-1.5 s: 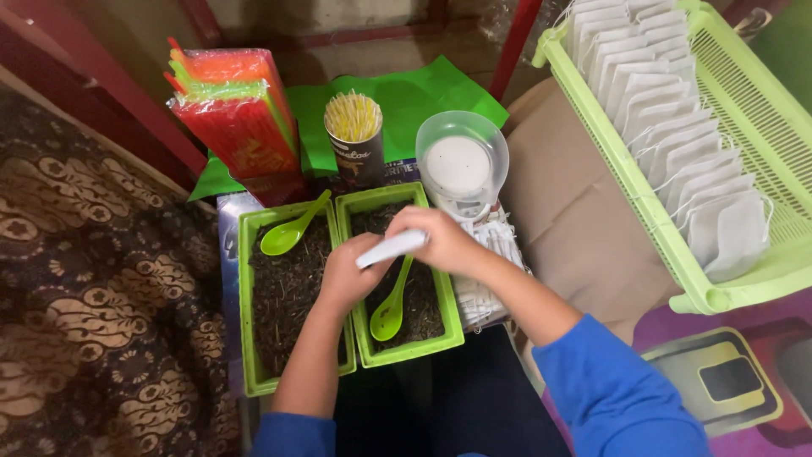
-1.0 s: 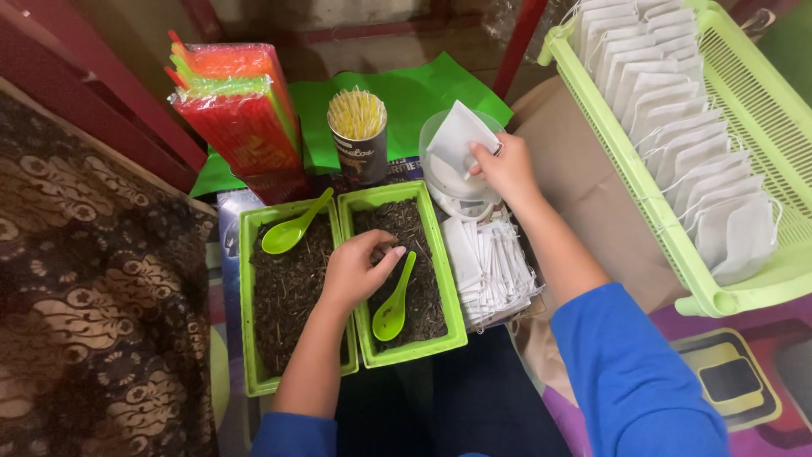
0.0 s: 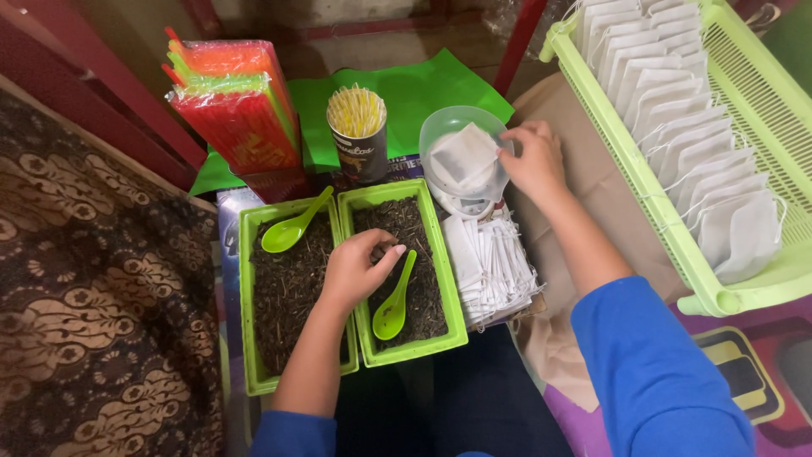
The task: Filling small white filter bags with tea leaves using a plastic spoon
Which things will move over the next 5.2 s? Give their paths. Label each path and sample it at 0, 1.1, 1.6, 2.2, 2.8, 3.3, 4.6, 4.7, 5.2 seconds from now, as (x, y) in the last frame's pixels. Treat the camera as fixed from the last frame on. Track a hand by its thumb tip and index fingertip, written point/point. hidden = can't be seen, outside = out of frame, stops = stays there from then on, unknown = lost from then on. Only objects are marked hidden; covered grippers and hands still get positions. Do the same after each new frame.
filled white filter bag: (464, 155) (464, 155) (464, 155) (461, 157) (470, 139) (382, 243) (690, 93) (753, 30) (710, 54)
left hand: (400, 248)/(396, 240) (401, 249)/(396, 243) (401, 249)/(395, 242) (400, 248)/(396, 242) (403, 251)/(390, 223) (389, 246)/(394, 231) (511, 230)/(492, 209) (491, 224)/(470, 201) (473, 212)/(440, 184)
right hand: (500, 150)/(504, 138) (479, 163)/(493, 148) (482, 160)/(493, 147) (487, 157)/(488, 158) (483, 123)/(482, 129) (378, 236)/(368, 219) (701, 117)/(690, 74) (777, 47)/outside (719, 77)/(699, 64)

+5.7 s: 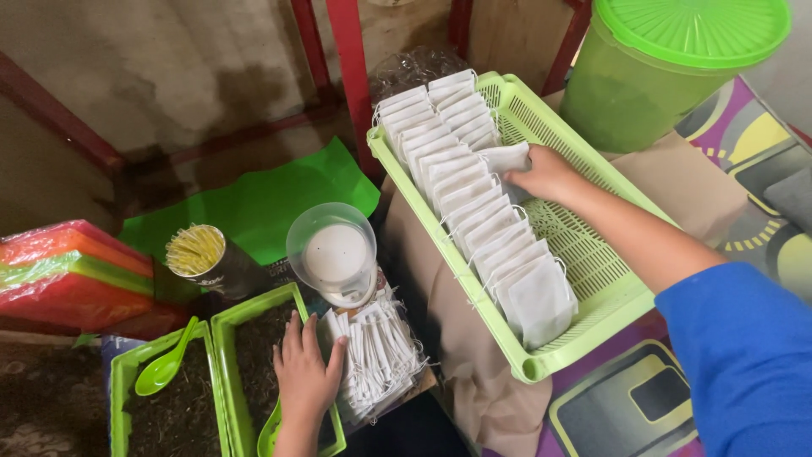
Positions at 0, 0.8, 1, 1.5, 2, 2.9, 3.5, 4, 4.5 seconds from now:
filled white filter bag: (506, 165) (552, 114) (539, 112) (526, 114) (520, 102) (517, 102) (520, 106) (510, 101) (505, 95)
filled white filter bag: hidden (522, 102) (511, 98) (506, 96) (536, 77) (526, 77) hidden hidden hidden
left hand: (343, 340)/(315, 317) (347, 349)/(321, 327) stops
right hand: (504, 178)/(512, 167) (574, 106)/(569, 80) (558, 105)/(553, 83) (553, 111)/(553, 77) (531, 99)/(558, 87) (533, 98)/(547, 56) (545, 81)/(524, 85) (533, 94)/(540, 95) (530, 118)/(516, 106)

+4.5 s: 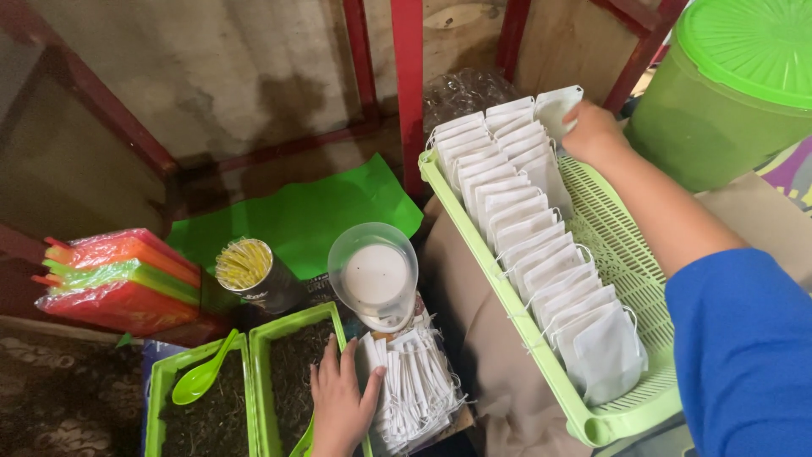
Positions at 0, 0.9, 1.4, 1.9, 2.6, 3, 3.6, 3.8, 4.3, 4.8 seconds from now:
filled white filter bag: (557, 114) (529, 169) stops
white drawstring filter bag: hidden hidden hidden hidden hidden (396, 371) (407, 360) (404, 363) (314, 426) (311, 410)
light green plastic basket: (575, 250) (575, 250) (551, 259) (578, 239) (586, 234) (597, 236) stops
left hand: (380, 369)/(356, 340) (370, 365)/(348, 339) (361, 399)/(330, 371) (327, 441)/(291, 406) (326, 446)/(290, 411) (336, 453)/(298, 419) (336, 456)/(299, 423) outside/(300, 431) (328, 409)/(331, 374) (319, 384)/(321, 374)
right hand: (578, 138)/(564, 126) (599, 302)/(610, 309) (590, 379)/(577, 388) (593, 354)/(583, 354) (576, 352)/(585, 354) (431, 417)/(426, 403) (430, 375)/(438, 374) (438, 378)/(439, 373) (319, 400)/(313, 376) (320, 392)/(331, 381)

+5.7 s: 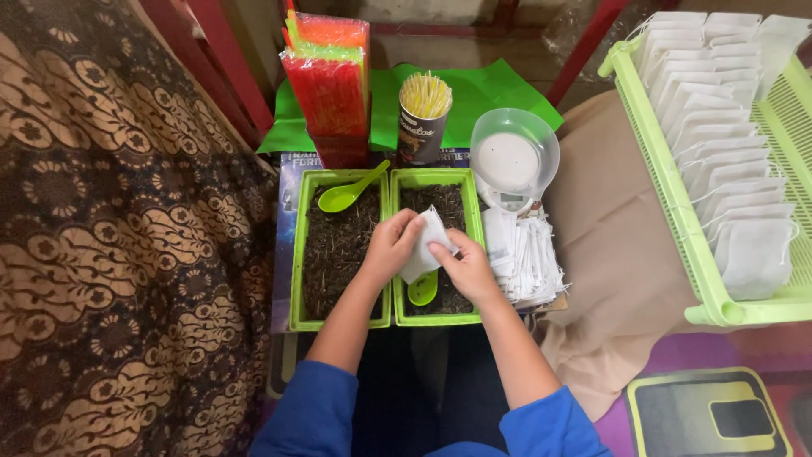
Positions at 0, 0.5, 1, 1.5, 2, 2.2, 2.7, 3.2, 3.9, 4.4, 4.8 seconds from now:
white drawstring filter bag: (426, 245) (438, 237) (438, 236) (446, 238) (439, 237) (440, 238) (452, 232) (445, 236) (456, 226) (461, 220) (437, 235)
left hand: (420, 220)/(427, 230) (410, 215)/(413, 205) (422, 227)/(419, 202) (447, 266)/(445, 207) (446, 261)/(435, 200) (444, 263)/(440, 201) (434, 254)/(430, 210) (449, 260)/(448, 220) (439, 246)/(441, 219) (453, 253)/(431, 192) (444, 257)/(441, 214)
right hand: (428, 247)/(429, 246) (454, 228)/(451, 238) (446, 234)/(455, 249) (438, 238)/(443, 238) (439, 236)/(438, 252) (429, 243)/(437, 245) (456, 230)/(461, 242) (442, 239)/(457, 259) (471, 236)/(479, 240) (465, 238)/(479, 243) (437, 254)/(438, 253)

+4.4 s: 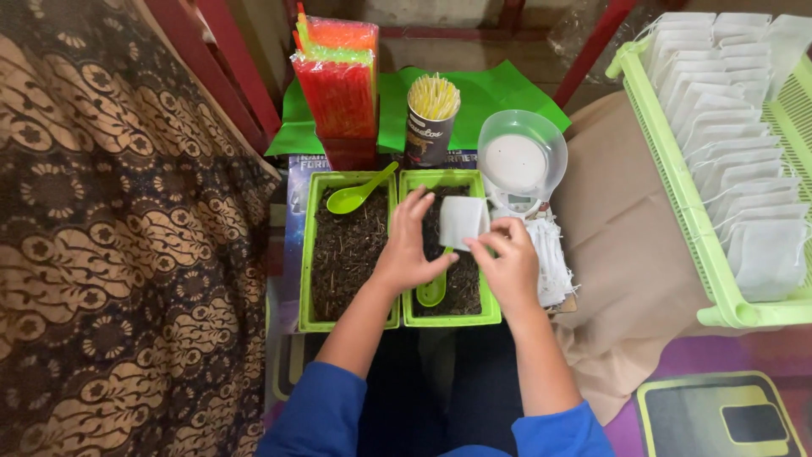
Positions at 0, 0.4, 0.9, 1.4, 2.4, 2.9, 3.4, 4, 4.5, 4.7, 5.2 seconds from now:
white drawstring filter bag: (463, 222) (438, 238) (440, 249) (433, 237) (430, 240) stops
green plastic spoon: (433, 287) (433, 287) (433, 287) (433, 287) (428, 283) (429, 286) (443, 278) (439, 292) (442, 292) (464, 282) (458, 241)
left hand: (454, 256)/(432, 194) (447, 260)/(443, 216) (443, 261)/(446, 233) (444, 252)/(436, 226) (442, 254)/(436, 228) (439, 249)/(434, 227) (439, 248)/(432, 229) (440, 248)/(431, 230) (440, 249)/(433, 229) stops
right hand: (467, 241)/(481, 246) (437, 257)/(439, 256) (443, 258)/(444, 241) (429, 314)/(434, 310) (456, 257)/(446, 242) (464, 249)/(453, 238) (455, 277)/(444, 271) (455, 276)/(447, 277) (461, 275)/(453, 272) (492, 264)/(487, 261) (482, 242)/(479, 235)

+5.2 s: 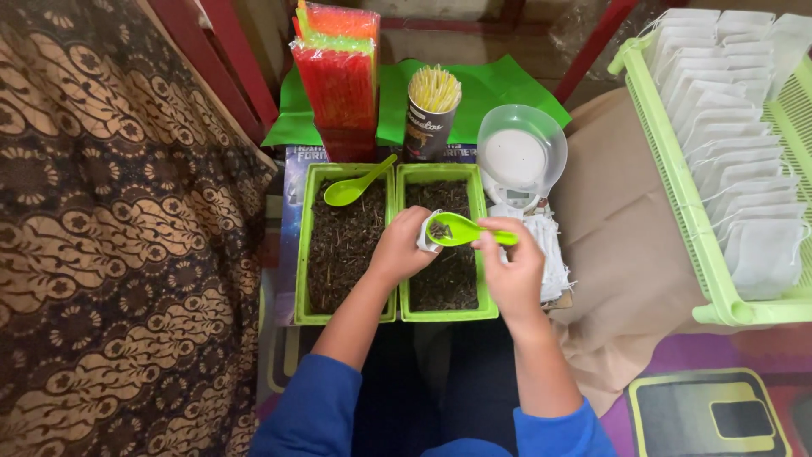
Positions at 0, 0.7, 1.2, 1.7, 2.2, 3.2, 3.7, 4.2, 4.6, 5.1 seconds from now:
green plastic spoon: (464, 231) (504, 250) (442, 291) (447, 292) (492, 255) (469, 230) (467, 271) (432, 291) (439, 294) (441, 289)
right hand: (486, 234)/(484, 227) (540, 273)/(536, 261) (454, 293)/(447, 283) (468, 284)/(463, 274) (526, 257)/(531, 255) (487, 265)/(476, 260) (491, 277)/(482, 271) (447, 296)/(439, 292) (462, 287)/(451, 287) (461, 284)/(452, 282)

